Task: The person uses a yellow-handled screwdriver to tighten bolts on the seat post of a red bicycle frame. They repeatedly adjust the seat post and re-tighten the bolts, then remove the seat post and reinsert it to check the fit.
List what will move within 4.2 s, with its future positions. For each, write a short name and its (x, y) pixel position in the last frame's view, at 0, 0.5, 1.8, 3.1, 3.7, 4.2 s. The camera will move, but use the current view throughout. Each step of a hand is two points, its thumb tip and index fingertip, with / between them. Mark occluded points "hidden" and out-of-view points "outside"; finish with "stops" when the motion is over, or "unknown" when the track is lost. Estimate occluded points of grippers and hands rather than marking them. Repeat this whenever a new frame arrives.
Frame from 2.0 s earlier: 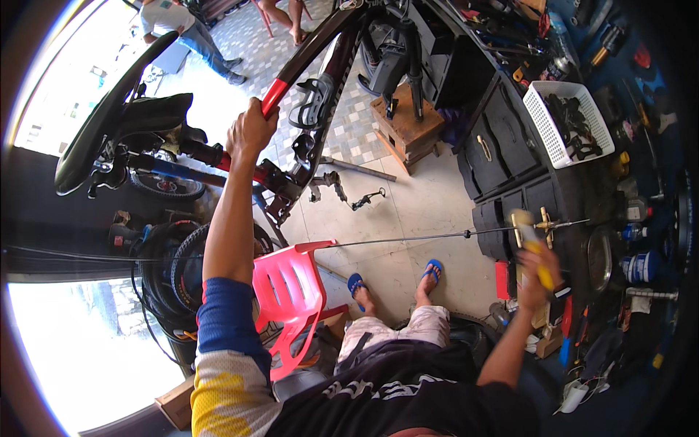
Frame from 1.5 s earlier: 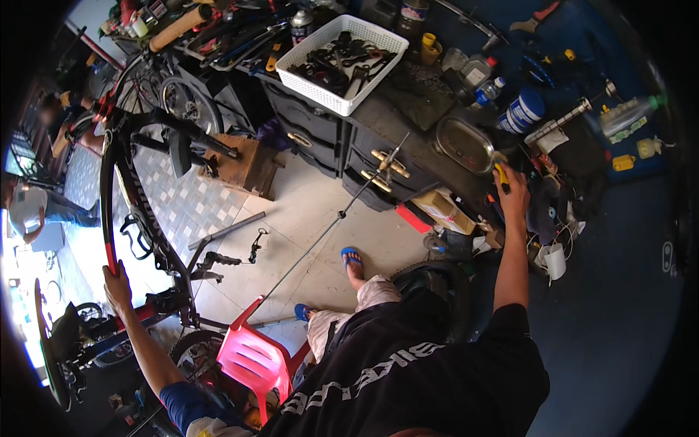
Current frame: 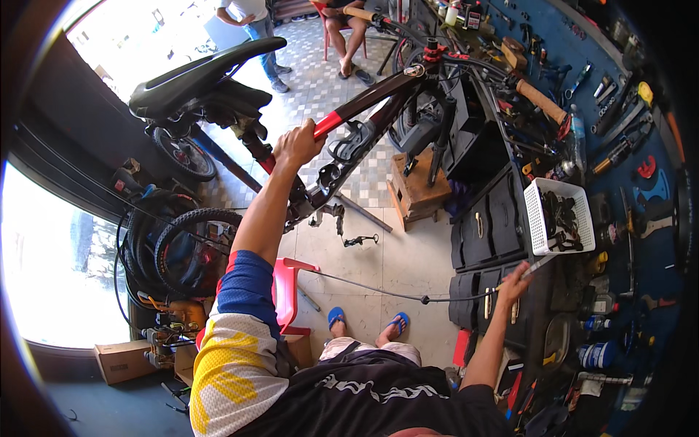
metal air blow gun with hose: (526, 273) (365, 198) (355, 200) (347, 202) (335, 202) (347, 199)
right hand: (526, 267)/(525, 266) (363, 206)/(374, 204) (354, 205)/(362, 207) (348, 208)/(358, 210) (338, 209)/(346, 210) (355, 204)/(363, 208)

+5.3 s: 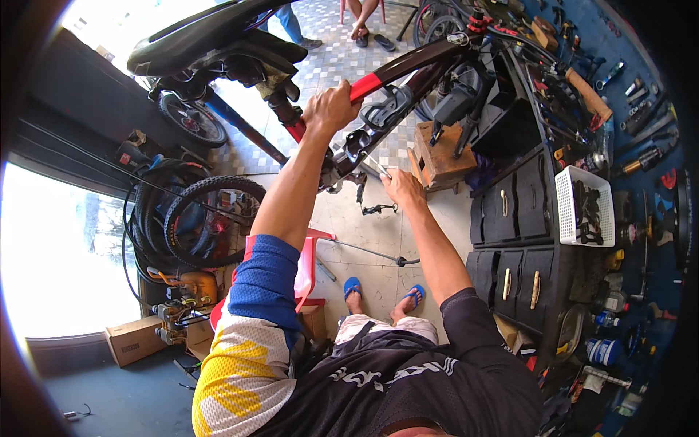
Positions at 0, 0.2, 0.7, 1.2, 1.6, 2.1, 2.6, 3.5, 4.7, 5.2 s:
metal air blow gun with hose: (382, 172) (376, 174) (412, 199) (528, 285) (541, 282) stops
red and black bicycle frame with saddle: (376, 80) (376, 80) (380, 79) (363, 79) (358, 76) (349, 81) (358, 82) (366, 85) stops
left hand: (360, 101)/(344, 94) (359, 102)/(343, 95) (359, 100)/(344, 91) (354, 97)/(336, 92) (354, 98)/(334, 90) (345, 102)/(323, 97) (352, 101)/(330, 95) (356, 104)/(334, 100) (352, 104)/(334, 99) (351, 101)/(335, 93)
right hand: (382, 176)/(389, 179) (377, 179)/(384, 183) (403, 204)/(410, 201) (519, 275)/(517, 276) (532, 272)/(525, 273) (464, 307)/(468, 304) (385, 206)/(378, 182) (363, 167)/(354, 160) (353, 164)/(351, 160) (461, 289)/(460, 287)

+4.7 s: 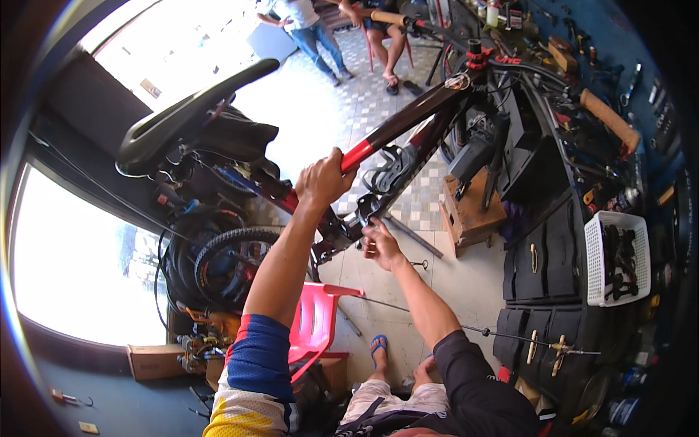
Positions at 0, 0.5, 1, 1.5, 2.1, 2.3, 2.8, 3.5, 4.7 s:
yellow-handled brush: (582, 417) (582, 417) (581, 420) (596, 420) (593, 424) hidden hidden hidden (495, 301)
red and black bicycle frame with saddle: (368, 145) (372, 140) (368, 137) (361, 139) (363, 139) (355, 138) (356, 137) (359, 136) (374, 141)
left hand: (355, 168)/(337, 163) (358, 163)/(343, 154) (356, 157)/(340, 150) (352, 157)/(338, 152) (355, 157)/(339, 152) (349, 156)/(333, 150) (348, 155)/(333, 151) (350, 157)/(334, 150) (358, 166)/(344, 159)
right hand: (366, 227)/(368, 221) (478, 355)/(478, 352) (572, 428)/(586, 414) (595, 417)/(599, 415) (595, 413)/(597, 415) unknown

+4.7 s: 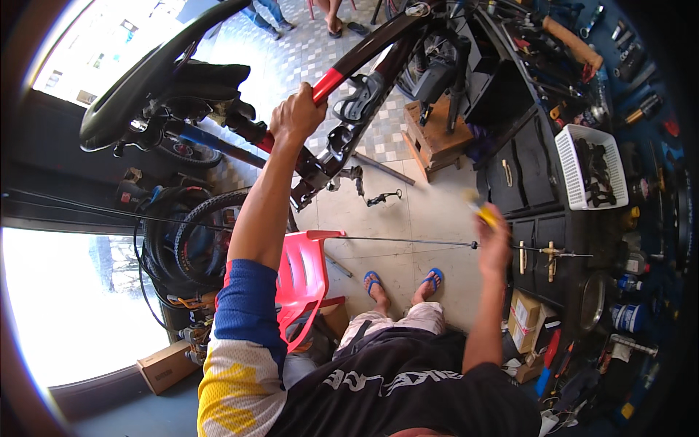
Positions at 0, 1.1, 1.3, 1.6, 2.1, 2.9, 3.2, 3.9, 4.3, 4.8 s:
yellow-handled brush: (483, 213) (338, 156) (341, 156) (339, 150) (336, 153) (339, 155) (339, 150) (502, 235) (597, 329) (593, 299)
right hand: (499, 219)/(491, 205) (340, 161)/(342, 154) (342, 161)/(344, 155) (338, 159)/(339, 151) (335, 162)/(334, 157) (342, 162)/(339, 157) (338, 160)/(336, 155) (502, 251)/(499, 242) (585, 330)/(592, 327) (523, 264)/(530, 260)

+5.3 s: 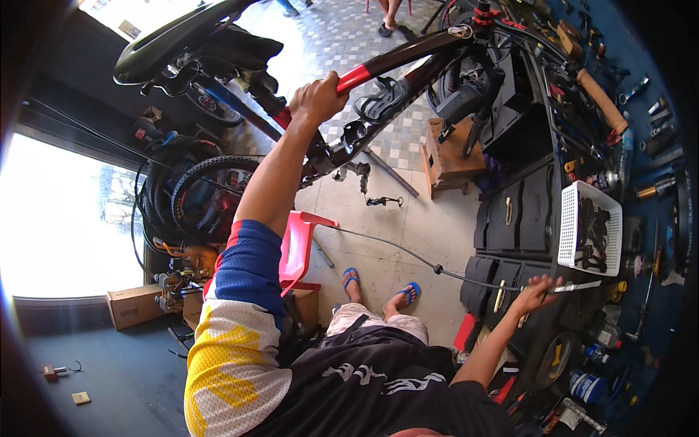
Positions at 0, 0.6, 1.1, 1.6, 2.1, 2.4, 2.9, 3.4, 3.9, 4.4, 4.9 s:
metal air blow gun with hose: (555, 288) (358, 160) (356, 158) (367, 139) (369, 125) (366, 133) (361, 146) (377, 172) (384, 160) (369, 142) (380, 168)
left hand: (346, 93)/(333, 86) (355, 89)/(345, 81) stops
right hand: (551, 278)/(552, 275) (350, 167)/(376, 164) (355, 160)/(368, 161) (366, 145)/(379, 147) (375, 136)/(379, 135) (374, 136)/(373, 132) (372, 154)/(372, 153) (373, 180)/(386, 182) (381, 170)/(394, 173) (366, 144)/(376, 150) (377, 172)/(388, 176)

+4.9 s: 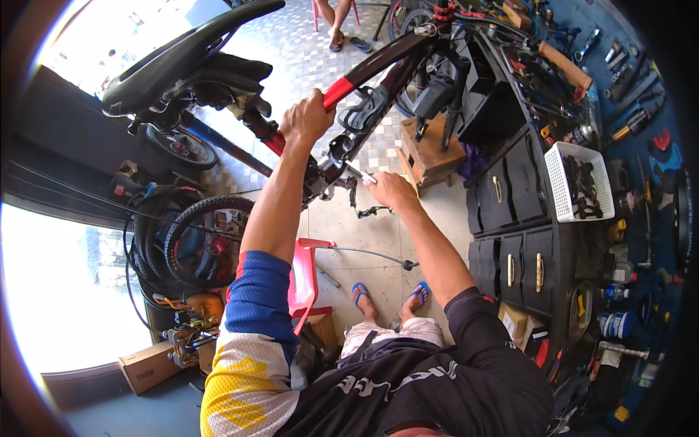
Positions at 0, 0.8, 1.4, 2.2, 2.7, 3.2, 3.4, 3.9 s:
metal air blow gun with hose: (369, 178) (423, 220) (542, 333) hidden hidden hidden hidden hidden
red and black bicycle frame with saddle: (348, 83) (345, 83) (341, 82) (348, 83) (348, 83) (346, 83) (344, 80) (330, 73)
left hand: (333, 107)/(318, 103) (324, 105)/(313, 99) (324, 105)/(305, 89) (305, 155)/(301, 152) (158, 156)/(153, 146) (189, 161)/(160, 150) (182, 161)/(156, 155) (182, 167)/(167, 156)
right hand: (367, 183)/(377, 185) (420, 231)/(424, 222) (542, 323)/(536, 324) (489, 262)/(491, 259) (430, 107)/(428, 102) (416, 61)/(383, 65) (421, 54)/(385, 50) (388, 31)/(371, 35)

